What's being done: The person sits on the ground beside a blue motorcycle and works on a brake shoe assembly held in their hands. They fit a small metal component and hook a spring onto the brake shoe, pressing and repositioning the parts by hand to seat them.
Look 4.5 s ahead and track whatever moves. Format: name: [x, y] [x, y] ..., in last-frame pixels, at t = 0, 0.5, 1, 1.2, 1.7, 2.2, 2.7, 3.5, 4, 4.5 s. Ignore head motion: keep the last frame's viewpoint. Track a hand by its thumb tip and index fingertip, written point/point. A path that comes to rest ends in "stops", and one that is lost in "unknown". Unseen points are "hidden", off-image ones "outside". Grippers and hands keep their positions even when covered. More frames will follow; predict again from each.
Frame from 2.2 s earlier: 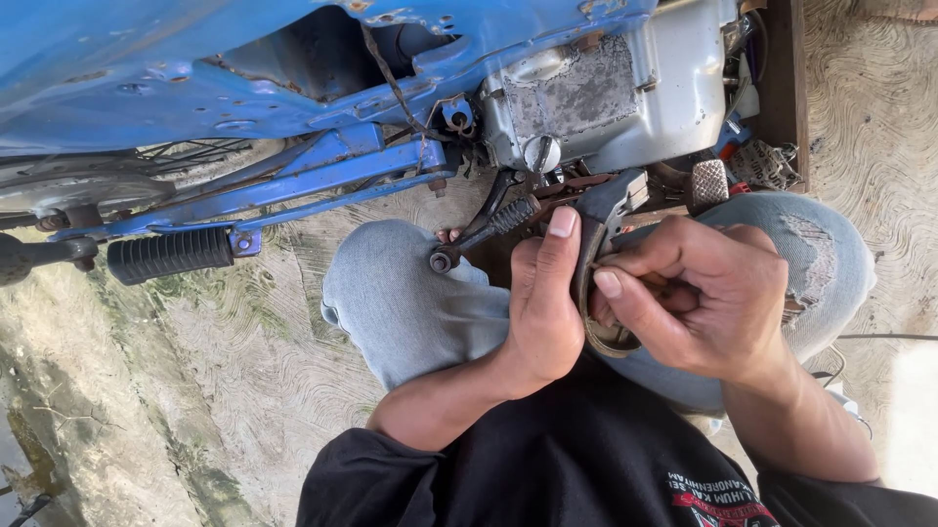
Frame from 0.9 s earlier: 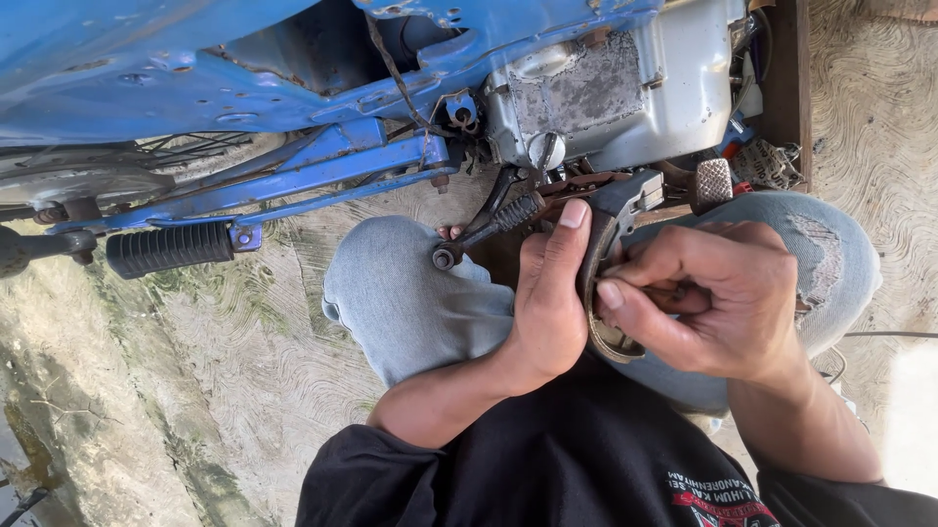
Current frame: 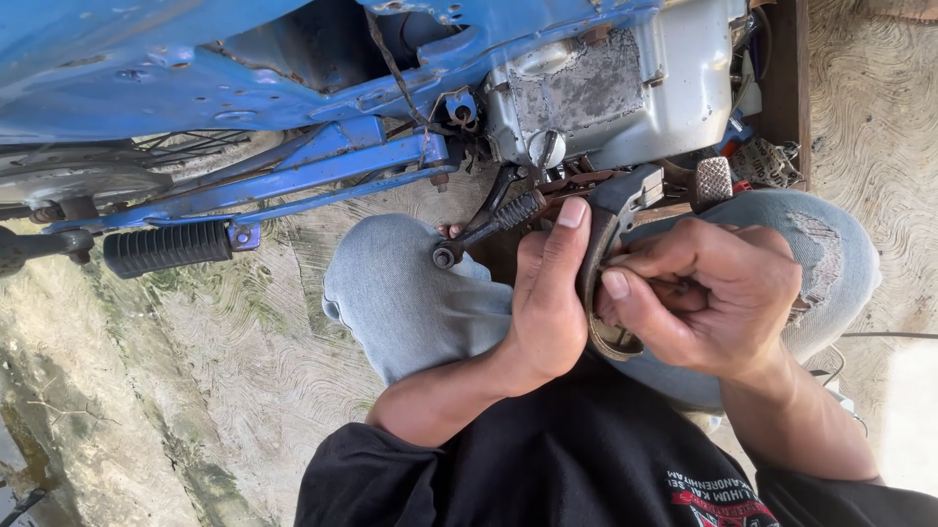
curved metal brake shoe: [598, 258] [603, 258] [606, 261] [609, 265] [599, 258] [600, 240] [599, 231] stops
small thin metal piece: [605, 265] [628, 234] [636, 236] [701, 216] [658, 268] [620, 252] [619, 245] [612, 252] [608, 257] [607, 262]
left hand: [570, 212]/[597, 281] [573, 216]/[606, 303] [576, 219]/[610, 309] [580, 225]/[612, 317] [568, 222]/[602, 316] [582, 225]/[602, 304] [586, 239]/[588, 296] [577, 214]/[611, 270] [574, 215]/[603, 275] [571, 211]/[617, 264]
right hand: [616, 278]/[638, 284] [635, 237]/[656, 265] [641, 245]/[662, 257] [714, 223]/[720, 233] [662, 276]/[687, 279] [630, 256]/[650, 262] [632, 253]/[652, 264] [625, 259]/[642, 265] [622, 264]/[640, 271] [617, 270]/[640, 279]

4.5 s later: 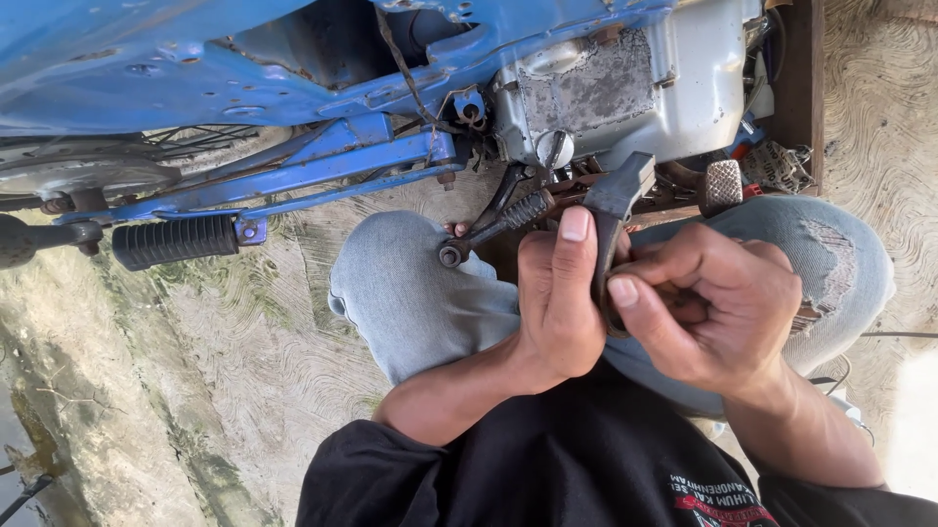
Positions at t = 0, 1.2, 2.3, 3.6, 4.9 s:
small thin metal piece: [613, 272] [615, 258] [610, 264] [627, 245] [603, 263]
left hand: [578, 222]/[624, 275] [580, 226]/[620, 271] [575, 227]/[616, 280] [594, 245]/[609, 311] [564, 212]/[605, 283]
right hand: [623, 281]/[646, 290] [624, 267]/[642, 274] [621, 276]/[640, 284] [634, 255]/[656, 268] [618, 271]/[636, 279]

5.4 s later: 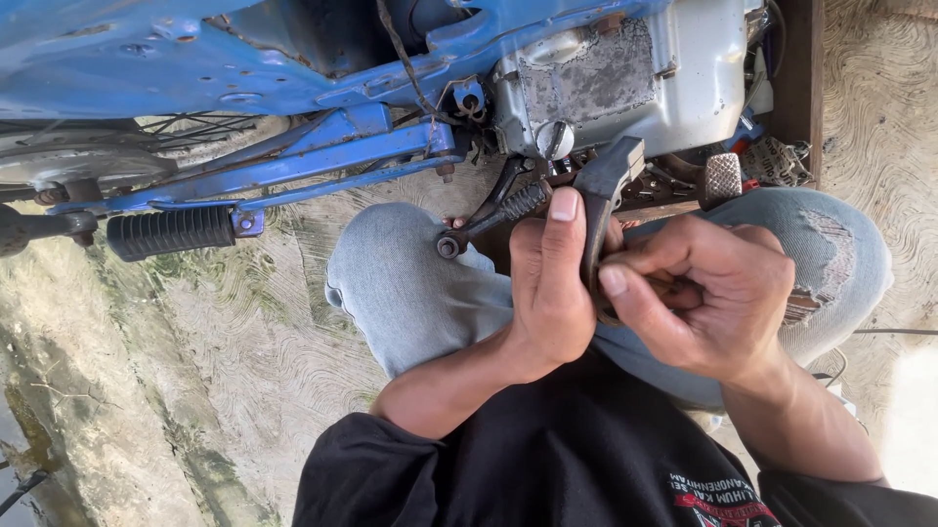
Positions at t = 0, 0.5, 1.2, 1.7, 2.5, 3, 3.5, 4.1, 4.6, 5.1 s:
small thin metal piece: [602, 265] [598, 276] [594, 268] [606, 251] [615, 244] [620, 247] [607, 256] [604, 273] [601, 277] [598, 282]
left hand: [562, 203]/[613, 266] [563, 204]/[601, 277] [552, 196]/[603, 264] [574, 211]/[606, 269] [577, 213]/[601, 284] [588, 223]/[602, 295] [569, 219]/[612, 268] [575, 218]/[608, 279] [567, 217]/[614, 266] [560, 210]/[600, 278]
right hand: [617, 274]/[638, 281] [608, 290]/[632, 296] [605, 281]/[631, 282] [615, 259]/[640, 265] [624, 251]/[647, 265] [631, 258]/[653, 269] [619, 268]/[637, 276] [612, 282]/[638, 289] [613, 289]/[637, 289] [608, 295]/[631, 293]

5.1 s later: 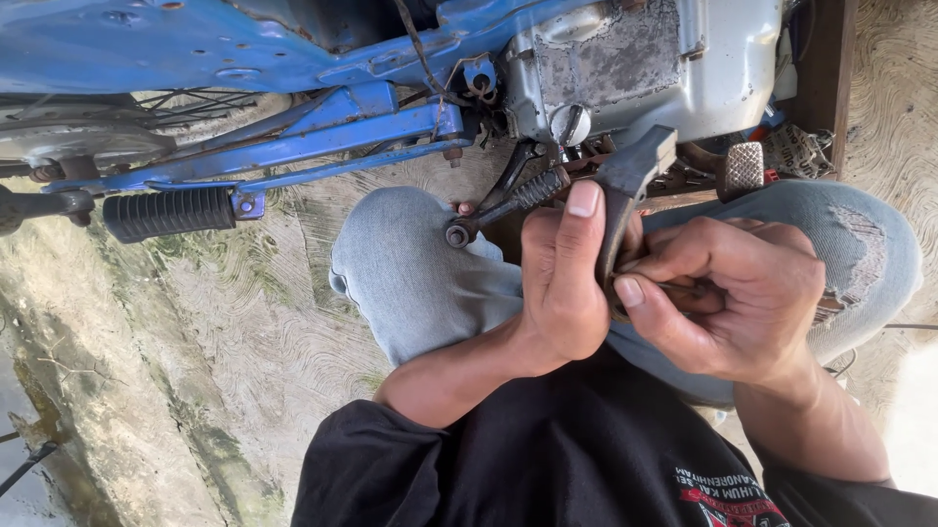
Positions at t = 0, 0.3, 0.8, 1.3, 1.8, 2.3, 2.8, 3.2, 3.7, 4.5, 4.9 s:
curved metal brake shoe: [617, 221] [592, 220] [509, 311] [518, 349] [524, 364] [531, 379] [519, 372] [512, 368] [519, 365] [517, 358] [516, 352]
small thin metal piece: [617, 274] [635, 268] [601, 287] [582, 294] [587, 297] [590, 290] [592, 288] [592, 282] [597, 270] [598, 259] [589, 264]
left hand: [583, 197]/[621, 269] [550, 205]/[614, 272] [414, 357]/[549, 297] [487, 373]/[536, 334] [501, 422]/[548, 349] [473, 421]/[545, 359] [418, 417]/[541, 353] [409, 410]/[535, 350] [432, 407]/[537, 343] [423, 399]/[532, 336] [416, 391]/[529, 328]
right hand: [627, 287]/[652, 286] [654, 279]/[672, 282] [616, 297]/[626, 296] [593, 302]/[606, 307] [597, 302]/[615, 314] [586, 294]/[607, 306] [603, 291]/[626, 299] [601, 287]/[625, 302] [608, 277]/[625, 294] [606, 274]/[624, 292] [600, 273]/[613, 290]

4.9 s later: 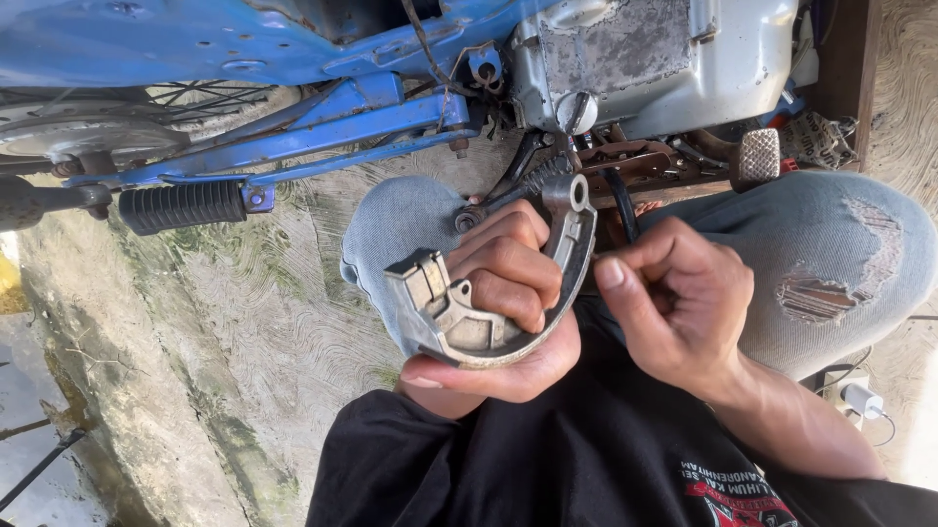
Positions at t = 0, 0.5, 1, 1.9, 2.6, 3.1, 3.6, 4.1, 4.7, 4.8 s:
curved metal brake shoe: [522, 341] [528, 357] [521, 352] [539, 347] [525, 349] [525, 349] [525, 346] [526, 356] [524, 368] [530, 359]
small thin metal piece: [598, 256] [603, 265] [601, 260] [592, 280] [584, 292] [585, 289] [590, 277] [612, 272] [604, 282] [613, 259]
left hand: [421, 379]/[535, 318] [426, 399]/[542, 333] [422, 393]/[538, 331] [545, 342]/[541, 326] [448, 394]/[547, 324] [440, 396]/[543, 325] [436, 389]/[542, 322] [455, 396]/[545, 329] [435, 410]/[548, 340] [491, 395]/[538, 344]
right hand: [609, 265]/[623, 282] [588, 270]/[609, 281] [604, 269]/[625, 286] [585, 284]/[609, 302] [593, 298]/[612, 313] [594, 297]/[614, 311] [598, 285]/[620, 303] [623, 281]/[646, 298] [613, 281]/[635, 302] [624, 267]/[644, 289]

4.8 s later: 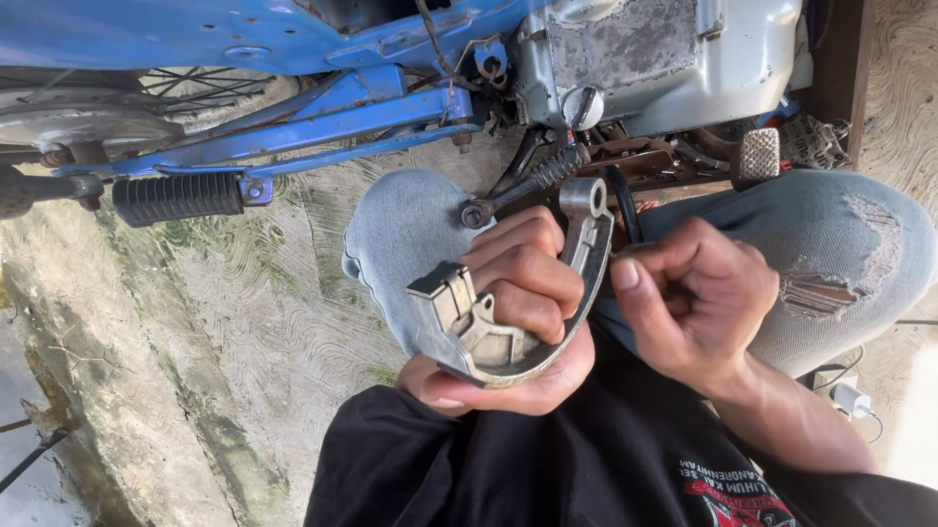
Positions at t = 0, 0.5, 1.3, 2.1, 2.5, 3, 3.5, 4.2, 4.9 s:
curved metal brake shoe: [539, 353] [539, 355] [536, 360] [529, 348] [525, 358] [515, 376] [514, 345] [528, 345] [653, 225]
small thin metal piece: [616, 256] [608, 269] [605, 280] [604, 264] [602, 273] [705, 197] [734, 195] [804, 215] [784, 166]
left hand: [505, 388]/[544, 339] [454, 402]/[551, 333] [418, 409]/[555, 340] [415, 393]/[544, 325] [407, 405]/[541, 341] [396, 434]/[544, 349] [375, 421]/[546, 325] [367, 391]/[557, 335] [665, 100]/[685, 240]
right hand: [626, 264]/[647, 287] [617, 277]/[638, 300] [613, 287]/[634, 302] [612, 269]/[636, 291] [611, 279]/[629, 296] [719, 210]/[727, 225] [747, 212]/[748, 221] [810, 226]/[855, 205] [783, 173]/[851, 143]

